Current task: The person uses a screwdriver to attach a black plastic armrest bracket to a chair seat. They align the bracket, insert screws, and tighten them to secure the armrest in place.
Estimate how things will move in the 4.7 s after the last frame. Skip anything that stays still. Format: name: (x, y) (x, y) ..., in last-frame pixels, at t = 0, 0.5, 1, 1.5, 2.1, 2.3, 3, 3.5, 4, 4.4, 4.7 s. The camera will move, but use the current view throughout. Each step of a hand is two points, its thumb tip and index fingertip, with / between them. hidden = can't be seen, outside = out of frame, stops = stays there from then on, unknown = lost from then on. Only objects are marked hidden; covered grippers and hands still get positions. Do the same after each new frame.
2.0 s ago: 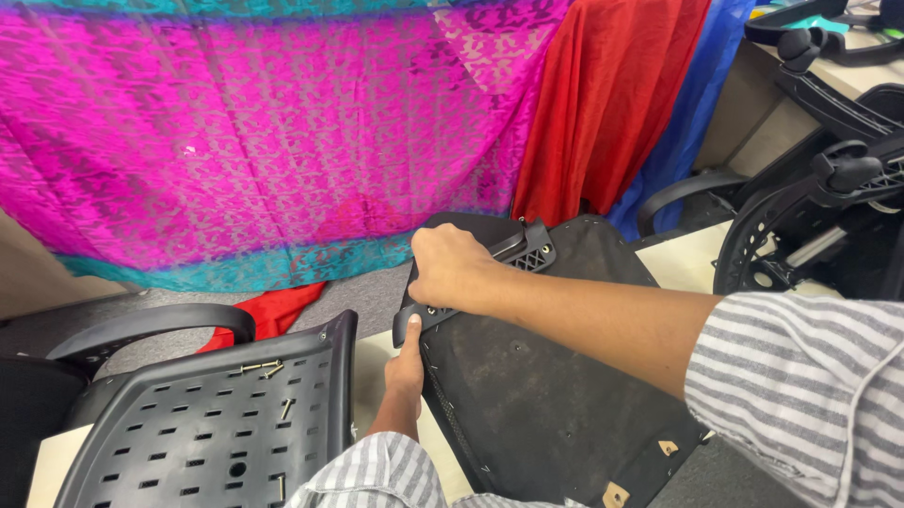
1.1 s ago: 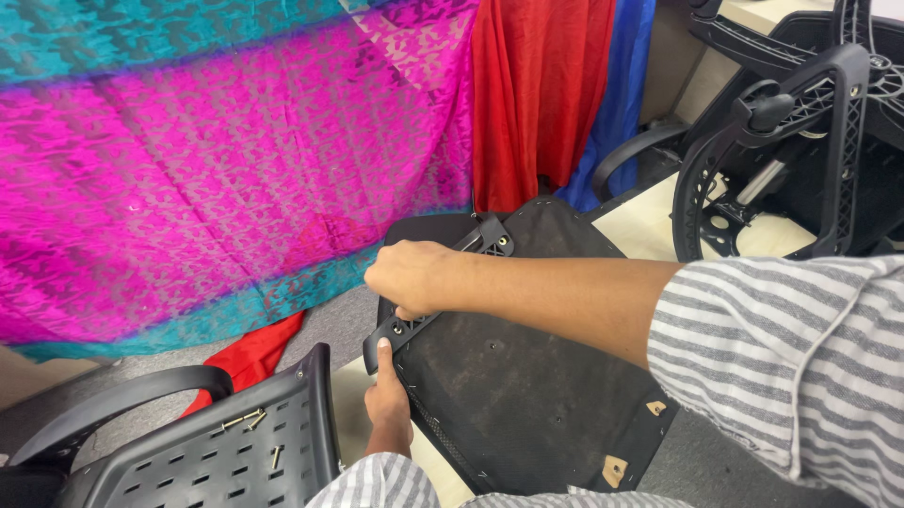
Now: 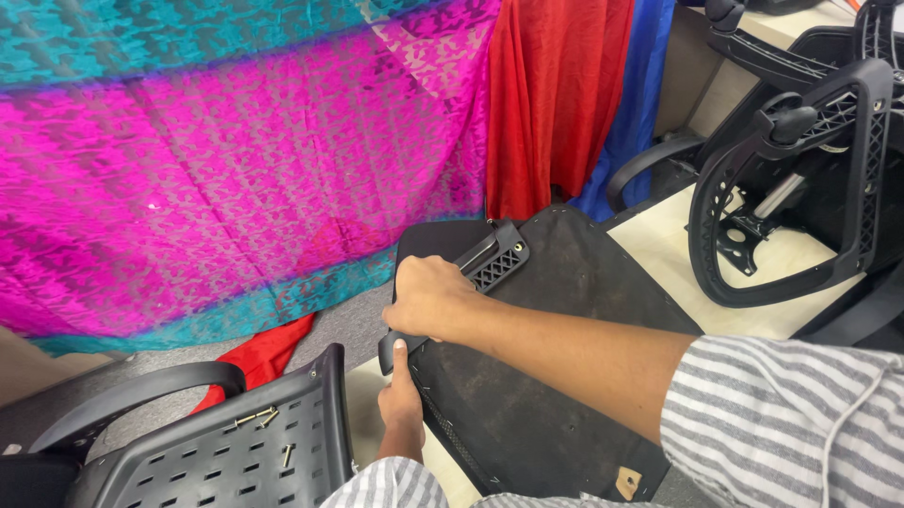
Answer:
screwdriver with dark red and black handle: hidden hidden hidden hidden hidden hidden (408, 338) (424, 333) (435, 295) stops
left hand: (399, 344)/(411, 381) (398, 342)/(414, 380) (399, 344)/(415, 381) (398, 349)/(417, 381) (397, 354)/(419, 382) (395, 356)/(417, 381) (398, 368)/(412, 387) (432, 365)/(374, 346) (430, 364)/(371, 351) (419, 340)/(385, 319) (421, 340)/(389, 318)
right hand: (397, 313)/(421, 320) (418, 312)/(423, 299) (420, 305)/(408, 300) (397, 308)/(397, 289) (408, 337)/(391, 297) (420, 354)/(385, 312) (389, 356)/(398, 311) (410, 350)/(410, 317) (421, 306)/(424, 280) (425, 299)/(431, 272) (426, 300)/(433, 274)

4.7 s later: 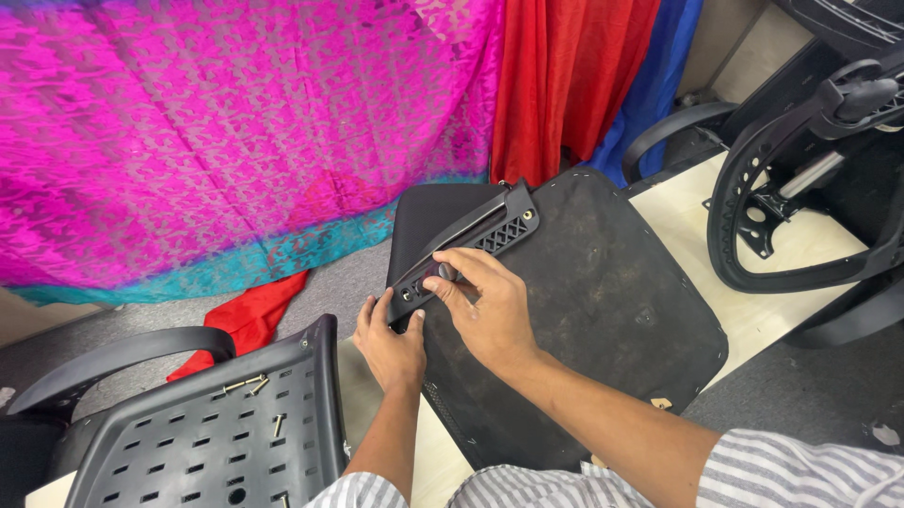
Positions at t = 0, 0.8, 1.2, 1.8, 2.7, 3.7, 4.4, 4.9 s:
screwdriver with dark red and black handle: (442, 274) (426, 278) (413, 275) (393, 270) (406, 278) (408, 269) (405, 280) (415, 279)
left hand: (421, 315)/(388, 290) (412, 301)/(407, 290) (411, 301)/(408, 298) (405, 287)/(403, 293) (400, 294)/(396, 299) (412, 296)/(405, 279) (407, 291)/(402, 288) (415, 291)/(407, 290)
right hand: (429, 282)/(437, 253) (436, 285)/(412, 242) (410, 283)/(422, 252) (399, 286)/(383, 252) (391, 298)/(408, 259) (408, 290)/(405, 255) (389, 298)/(407, 276) (399, 296)/(411, 276)

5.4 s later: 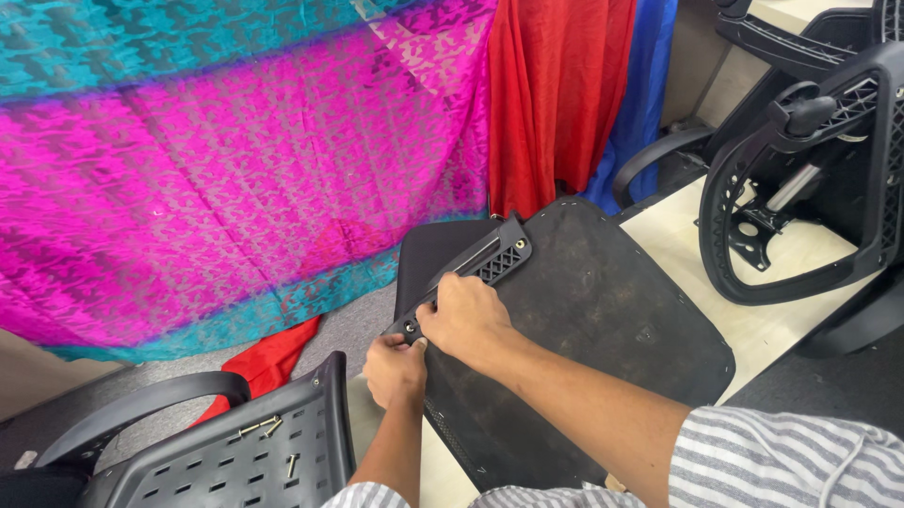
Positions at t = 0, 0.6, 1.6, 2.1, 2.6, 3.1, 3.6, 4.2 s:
screwdriver with dark red and black handle: (431, 308) (412, 318) hidden hidden hidden (404, 295) (400, 324) hidden
left hand: (421, 339)/(402, 340) (414, 330)/(405, 318) (415, 331)/(414, 324) (411, 328)/(412, 321) (411, 317)/(406, 315) (400, 332)/(402, 304) (407, 339)/(407, 313) (411, 325)/(401, 327)
right hand: (428, 308)/(451, 305) (419, 329)/(418, 304) (413, 330)/(410, 300) (401, 329)/(417, 290) (406, 315)/(412, 287) (407, 313)/(404, 285) (403, 321)/(418, 292) (405, 317)/(417, 285)

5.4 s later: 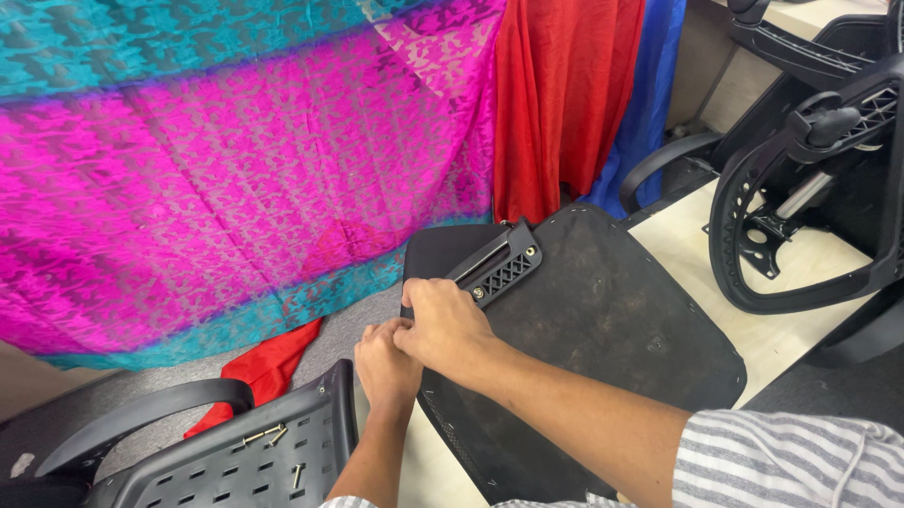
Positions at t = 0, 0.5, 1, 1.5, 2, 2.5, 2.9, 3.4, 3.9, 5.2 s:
screwdriver with dark red and black handle: hidden (419, 326) (434, 312) (449, 298) (464, 284) (502, 271) (511, 274) (528, 277) (534, 277) (516, 293)
left hand: (418, 334)/(413, 330) (417, 344)/(407, 327) (410, 340)/(403, 337) (415, 341)/(405, 335) (414, 345)/(413, 342) (420, 351)/(412, 335) (418, 340)/(399, 336) (417, 342)/(395, 354) (399, 358)/(394, 353) (416, 353)/(396, 347)
right hand: (402, 331)/(412, 301) (434, 333)/(417, 311) (428, 332)/(439, 315) (418, 319)/(430, 300) (447, 298)/(460, 288) (482, 280)/(495, 271) (491, 282)/(504, 274) (508, 288)/(521, 278) (522, 283)/(532, 276) (511, 290)/(518, 278)

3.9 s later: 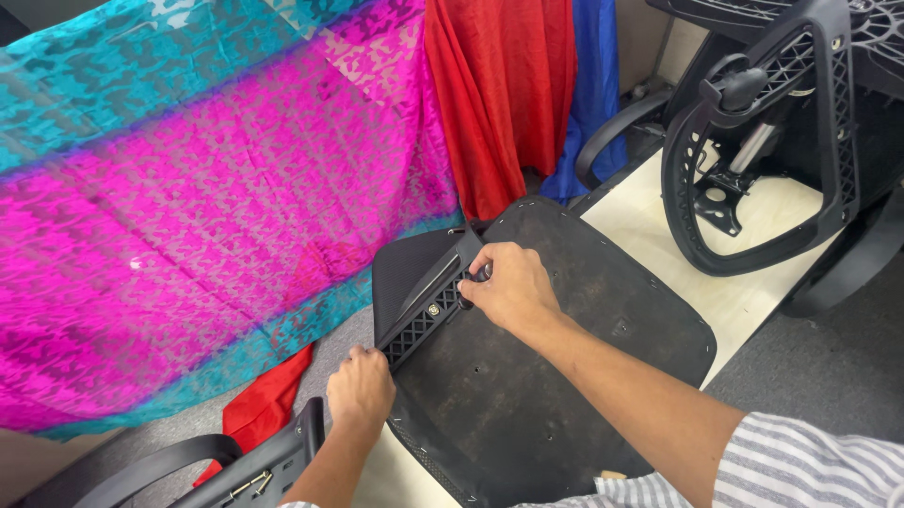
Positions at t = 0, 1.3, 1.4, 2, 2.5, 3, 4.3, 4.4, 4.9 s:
screwdriver with dark red and black handle: (477, 278) (469, 294) (469, 294) (459, 290) (456, 292) (452, 300) (411, 327) (413, 328) (401, 339)
black plastic lattice bracket: (427, 310) (433, 298) (432, 301) (429, 298) (430, 300) (426, 303) (413, 296) stops
left hand: (376, 372)/(371, 367) (388, 365)/(368, 363) (378, 369)/(367, 361) (385, 360)/(365, 358) (391, 349)/(368, 370) (363, 346)/(365, 367) (392, 351)/(388, 345) stops
right hand: (465, 287)/(477, 276) (463, 292)/(470, 278) (462, 295)/(470, 281) (452, 300)/(457, 286) (450, 300)/(456, 291) (450, 314)/(451, 301) (412, 337)/(403, 321) (420, 336)/(403, 326) (438, 331)/(418, 343)

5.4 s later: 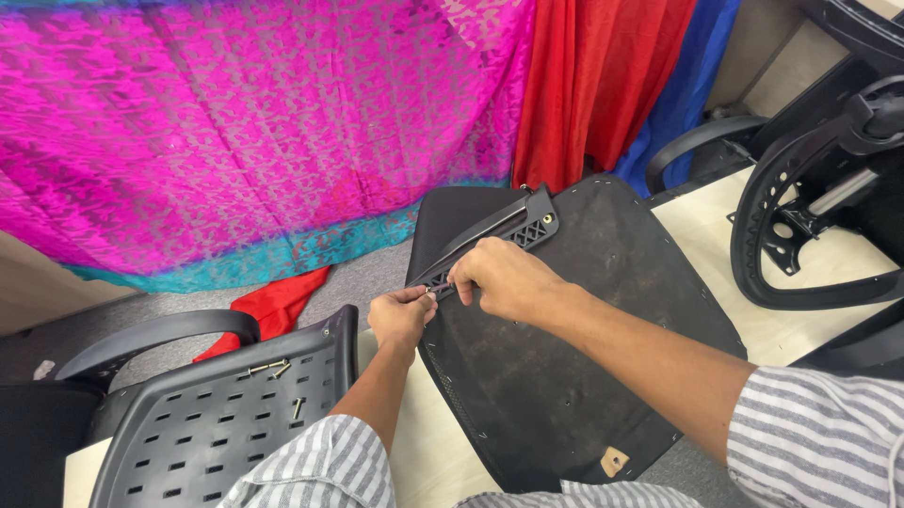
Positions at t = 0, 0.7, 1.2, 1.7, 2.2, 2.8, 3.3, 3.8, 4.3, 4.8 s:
screwdriver with dark red and black handle: (451, 286) (433, 283) (429, 277) (424, 271) hidden hidden (427, 276) (458, 269) (408, 311) (358, 429)
silver screw: (431, 295) (427, 289) (426, 289) (426, 289) (430, 288) (428, 285) (426, 283) (386, 299) (340, 318) (313, 500)
left hand: (430, 297)/(425, 291) (420, 293)/(425, 290) (418, 288)/(423, 289) (421, 284)/(424, 289) (422, 284)/(426, 289) (424, 281)/(428, 287) (419, 277)/(424, 283) (433, 280)/(432, 290) (313, 305)/(341, 313) (285, 473)/(314, 488)
right hand: (490, 290)/(473, 299) (442, 279)/(446, 239) (409, 246)/(445, 249) (431, 276)/(414, 250) (433, 263)/(457, 236) (427, 291)/(457, 270) (431, 278)/(432, 257) (474, 287)/(471, 269) (414, 329)/(417, 312) (361, 450)/(367, 424)

